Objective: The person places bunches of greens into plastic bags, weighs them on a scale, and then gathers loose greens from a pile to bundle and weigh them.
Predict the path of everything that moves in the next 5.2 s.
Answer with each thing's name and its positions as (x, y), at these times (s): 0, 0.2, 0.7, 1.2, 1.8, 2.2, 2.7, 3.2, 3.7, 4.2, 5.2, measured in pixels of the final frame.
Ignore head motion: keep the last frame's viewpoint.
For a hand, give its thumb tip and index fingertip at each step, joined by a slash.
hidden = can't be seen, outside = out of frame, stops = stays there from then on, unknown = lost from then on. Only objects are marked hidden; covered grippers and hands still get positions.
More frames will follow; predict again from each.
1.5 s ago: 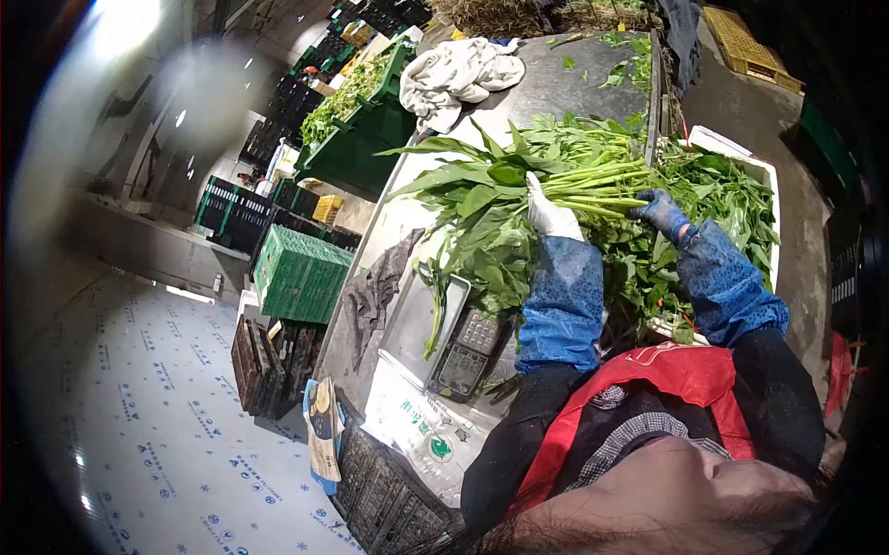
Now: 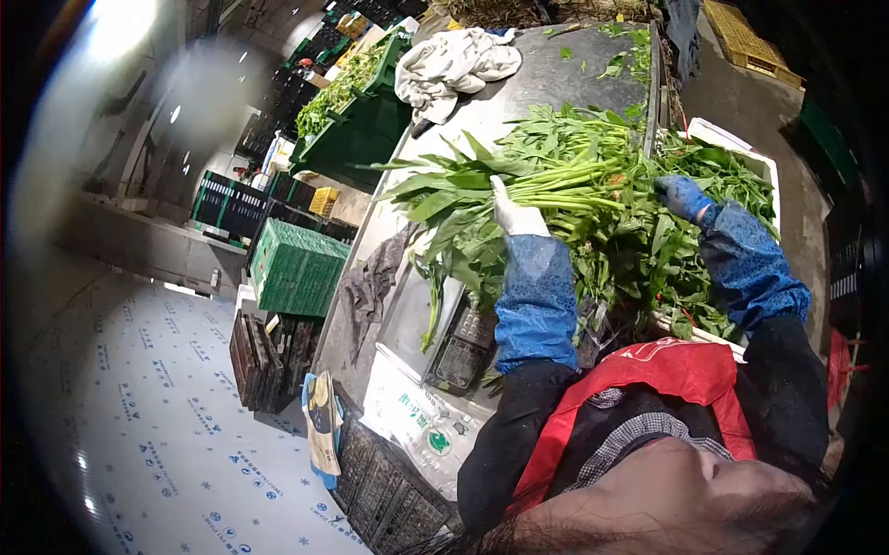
bunch of water spinach: (511, 189) (513, 186) (516, 192) (503, 207) (382, 245) (400, 284) (420, 273) (425, 298) stops
bunch of water spinach: hidden hidden hidden hidden hidden hidden hidden (564, 165) (568, 157) (577, 144) (542, 178)
left hand: (489, 174)/(505, 168) (491, 173)/(505, 166) (489, 184)/(511, 171) (483, 202)/(495, 187) (391, 241)/(381, 232) (411, 299)/(378, 288) (439, 286)/(406, 266) (547, 215)/(544, 193) (583, 200)/(574, 198) (557, 144)/(581, 136) (530, 157)/(551, 153)
right hand: (657, 202)/(655, 187) (638, 184)/(642, 141) (632, 214)/(634, 143) (645, 190)/(647, 182) (692, 261)/(678, 229) (679, 247)/(675, 229) (571, 207)/(583, 179) (599, 178)/(593, 178) (598, 183)/(603, 159) (639, 214)/(634, 165) (646, 220)/(649, 160)

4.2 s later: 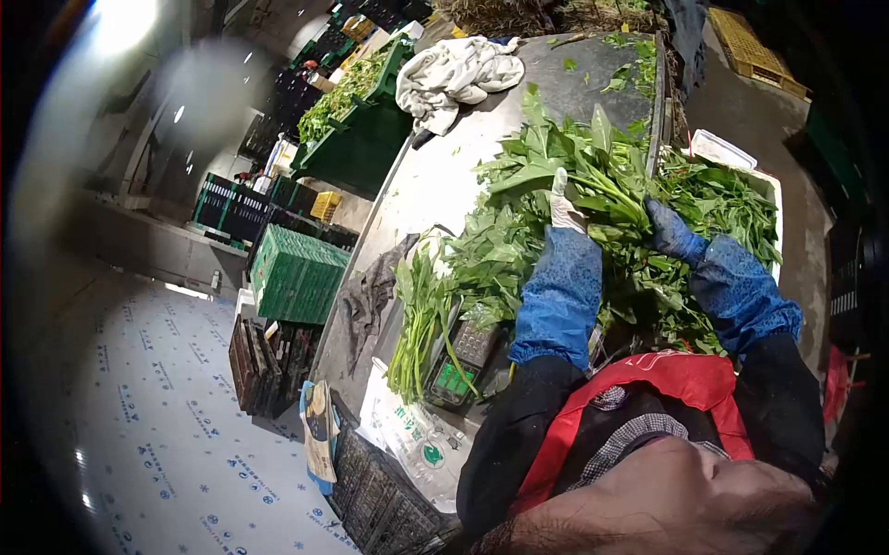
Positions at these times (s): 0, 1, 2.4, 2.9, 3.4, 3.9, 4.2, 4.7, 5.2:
bunch of water spinach: (576, 169) (539, 204) (568, 190) (555, 192) (534, 210) (525, 214) (537, 208) (533, 208) (524, 212)
left hand: (555, 170)/(580, 160) (527, 184)/(549, 178) (582, 194)/(596, 180) (566, 189)/(568, 182) (530, 195)/(534, 191) (513, 198)/(518, 198) (534, 200)/(539, 197) (529, 200)/(531, 200) (519, 201)/(523, 200)
right hand: (637, 242)/(634, 192) (644, 246)/(650, 185) (611, 253)/(599, 223) (609, 204)/(611, 193) (659, 212)/(658, 192) (659, 226)/(651, 211) (615, 223)/(599, 208) (608, 232)/(600, 215) (606, 232)/(581, 220)

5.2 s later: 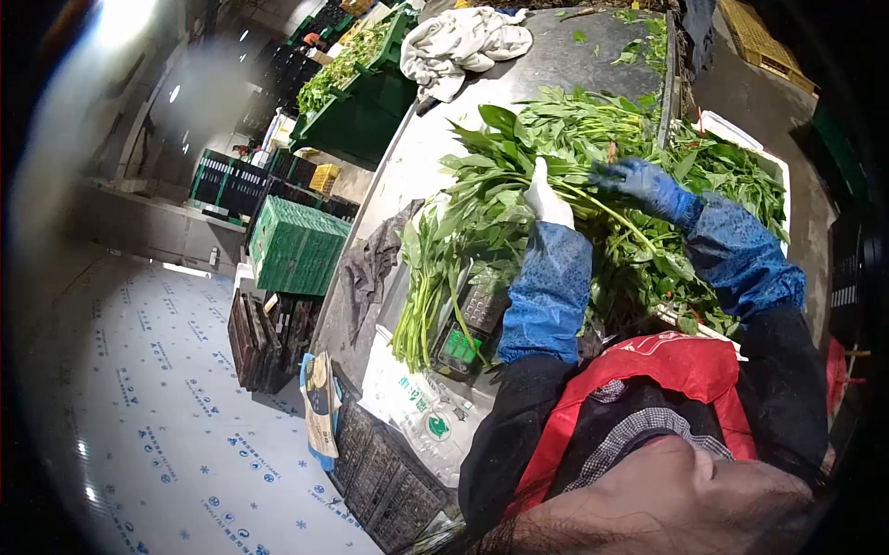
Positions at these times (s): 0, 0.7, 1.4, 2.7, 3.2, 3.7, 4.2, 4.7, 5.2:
bunch of water spinach: (539, 172) (525, 178) (396, 238) (409, 289) (414, 279) (423, 279) (417, 282) stops
few water spinach stalks: hidden hidden hidden hidden hidden hidden hidden (549, 135) (540, 194)
left hand: (536, 158)/(539, 160) (507, 167)/(523, 158) (400, 222)/(407, 220) (437, 303)/(431, 309) (391, 299)/(389, 296) (393, 310)/(378, 302) (399, 308)/(391, 299) (485, 264)/(483, 253) (557, 213)/(556, 206)
right hand: (626, 193)/(602, 179) (647, 179)/(640, 168) (691, 199)/(687, 174) (580, 187)/(580, 177) (579, 179)/(583, 171) (581, 193)/(585, 180) (575, 178)/(578, 168) (580, 157)/(584, 144) (578, 237)/(578, 233)

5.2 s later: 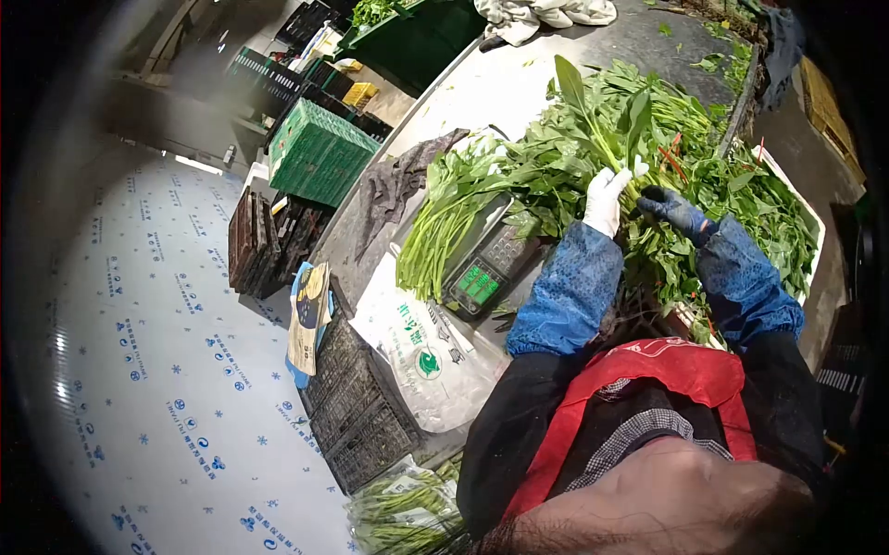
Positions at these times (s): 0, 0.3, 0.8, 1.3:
few water spinach stalks: (611, 150) (592, 165) (409, 174) (423, 217)
left hand: (627, 172)/(626, 166) (599, 167)/(603, 161) (420, 194)/(420, 187) (422, 252)/(386, 232)
right hand: (639, 204)/(637, 201) (650, 185)/(643, 182) (732, 207)/(732, 202) (557, 258)/(549, 242)

